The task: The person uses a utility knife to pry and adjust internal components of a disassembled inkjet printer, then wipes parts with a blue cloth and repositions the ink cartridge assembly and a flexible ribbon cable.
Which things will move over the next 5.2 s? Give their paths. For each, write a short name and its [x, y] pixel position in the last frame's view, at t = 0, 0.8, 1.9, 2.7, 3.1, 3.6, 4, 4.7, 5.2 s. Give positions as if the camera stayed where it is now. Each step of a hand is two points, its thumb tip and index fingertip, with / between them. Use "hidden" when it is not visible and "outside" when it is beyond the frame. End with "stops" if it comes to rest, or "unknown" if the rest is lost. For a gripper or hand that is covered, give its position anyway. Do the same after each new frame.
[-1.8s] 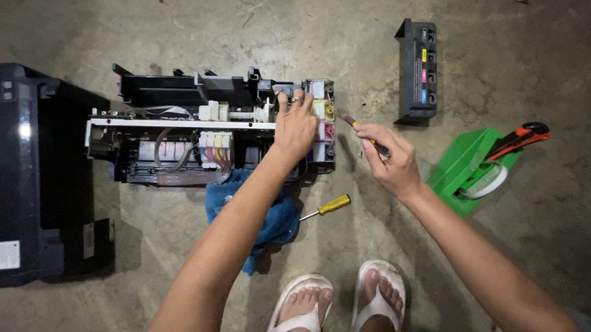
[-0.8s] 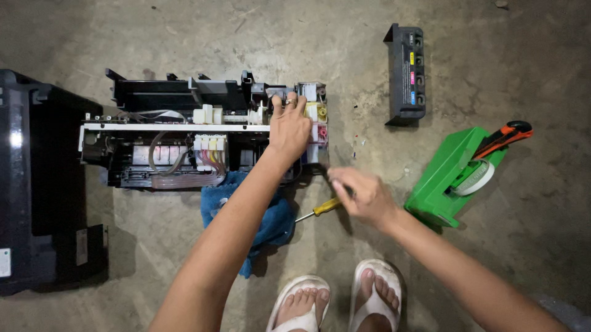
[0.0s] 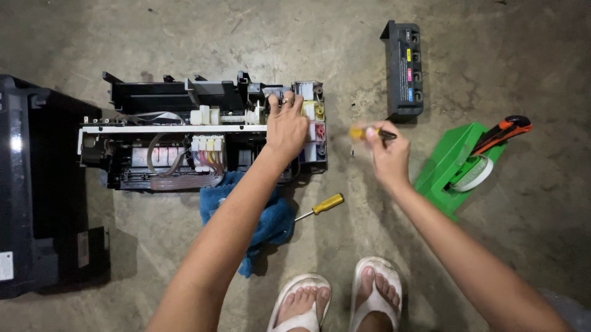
small yellow-handled brush: [368, 134] [342, 85] [354, 80] [346, 71] [348, 74] [347, 85] [342, 91] [344, 78] [352, 80]
right hand: [370, 131]/[367, 131] [348, 69]/[345, 73] [364, 68]/[360, 71] [349, 58]/[346, 60] [362, 62]/[359, 65] [357, 70]/[354, 76] [347, 80]/[345, 84] [349, 66]/[348, 72] [369, 75]/[362, 78]

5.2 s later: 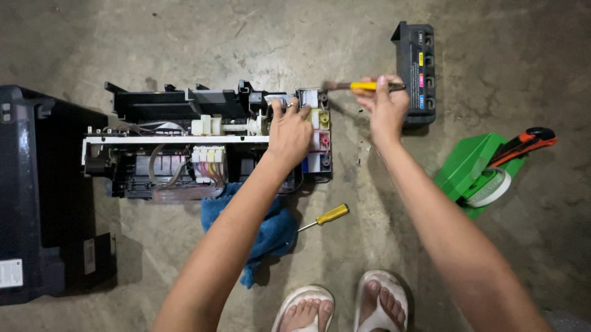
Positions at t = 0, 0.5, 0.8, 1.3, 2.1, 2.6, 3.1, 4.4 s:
small yellow-handled brush: [365, 87] [376, 91] [374, 91] [376, 93] [365, 106] [367, 109] [367, 106] [370, 111]
black ink tank cover: [416, 74] [416, 74] [416, 74] [416, 74] [414, 76] [476, 82] stops
left hand: [302, 135]/[302, 133] [307, 139]/[305, 131] [306, 137]/[305, 131] [308, 137]/[304, 131] [311, 131]/[306, 127] [311, 137]/[307, 133] [314, 134]/[305, 139] [310, 135]/[304, 136]
right hand: [383, 81]/[375, 84] [405, 85]/[390, 87] [400, 87]/[386, 89] [411, 91]/[394, 90] [396, 110]/[380, 107] [397, 118]/[384, 114] [390, 92]/[386, 94] [384, 104]/[379, 105]

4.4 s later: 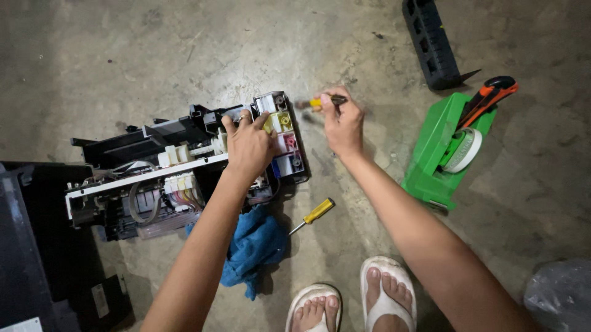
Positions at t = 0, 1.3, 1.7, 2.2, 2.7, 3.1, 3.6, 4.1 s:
small yellow-handled brush: [319, 102] [327, 120] [346, 135] [361, 147] stops
left hand: [273, 140]/[269, 142] [273, 143]/[272, 142] [274, 142]/[273, 130] [268, 184]/[260, 164] [270, 191]/[258, 168] [268, 193]/[255, 172] [282, 200]/[277, 186] [284, 202]/[279, 183]
right hand: [325, 94]/[323, 96] [340, 106]/[337, 107] [354, 119]/[353, 118] [311, 177]/[313, 147] [304, 173]/[298, 148] [306, 172]/[301, 149] [306, 172]/[301, 149] [309, 168]/[306, 145]

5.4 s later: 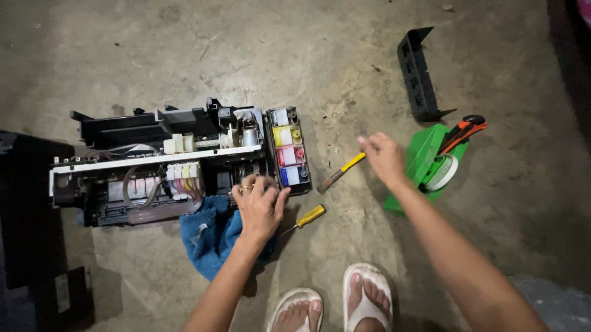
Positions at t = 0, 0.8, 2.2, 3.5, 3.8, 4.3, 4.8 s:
blue cloth: [218, 236] [218, 236] [201, 232] [245, 257] [279, 228] [285, 155] [287, 151]
yellow-handled screwdriver: [304, 220] [304, 220] [304, 220] [321, 212] [319, 207] stops
left hand: [287, 191]/[277, 194] [286, 191]/[259, 160] [151, 236]/[161, 220] [264, 248]/[247, 229] [255, 234]/[250, 221] [239, 226]/[248, 215] [134, 212]/[144, 204]
right hand: [361, 141]/[367, 147] [373, 173]/[378, 165] [251, 259]/[228, 246] [342, 208]/[338, 201] [293, 228]/[284, 201] [237, 151]/[224, 131] [228, 149]/[219, 139]

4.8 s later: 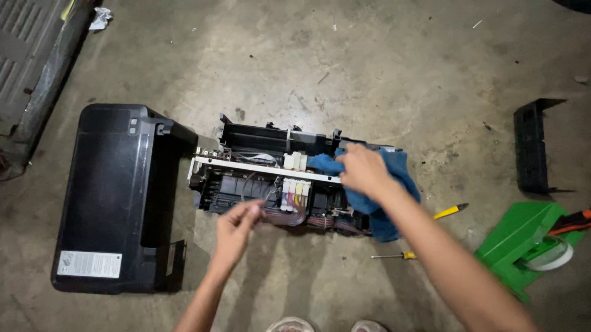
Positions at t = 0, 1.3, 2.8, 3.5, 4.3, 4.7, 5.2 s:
small yellow-handled brush: [443, 214] [443, 214] [443, 214] [443, 214] [443, 214] [466, 203] [271, 123]
blue cloth: [383, 184] [356, 146] [355, 144] [438, 202] [291, 260] stops
left hand: [256, 210]/[262, 204] [228, 119]/[240, 113] [230, 127]/[212, 77] [341, 185]/[318, 119] [266, 237]/[265, 216] [250, 125]/[252, 91] [252, 129]/[239, 120]
right hand: [345, 174]/[338, 163] [311, 131]/[304, 115] [260, 122]/[256, 103] [362, 171]/[372, 113] [444, 214]/[462, 243] [476, 198]/[484, 213] [280, 138]/[281, 131]

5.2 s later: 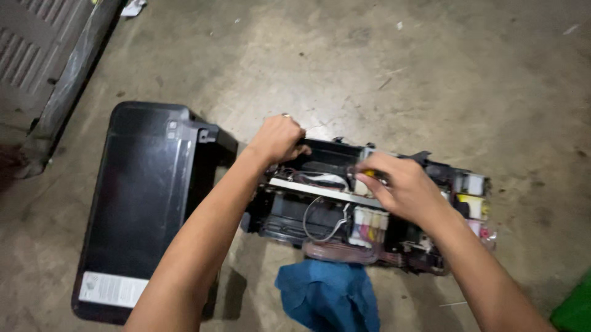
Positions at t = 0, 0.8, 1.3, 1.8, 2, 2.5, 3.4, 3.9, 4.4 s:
small yellow-handled brush: [369, 172] [341, 164] [343, 174] [305, 169] [339, 172] [304, 175] [311, 176] [306, 187] [314, 185]
left hand: [308, 154]/[293, 143] [306, 150]/[295, 143] [307, 150]/[296, 142] [307, 151]/[303, 138] [303, 149]/[302, 117] [301, 147]/[310, 133] [302, 148]/[311, 132] [305, 148]/[305, 135] [305, 153]/[304, 141]
right hand: [361, 180]/[363, 172] [335, 170]/[333, 164] [339, 174]/[332, 167] [311, 169]/[305, 161] [330, 168]/[326, 162] [310, 173]/[307, 166] [312, 179]/[304, 174] [306, 183]/[301, 179] [315, 182]/[312, 174]

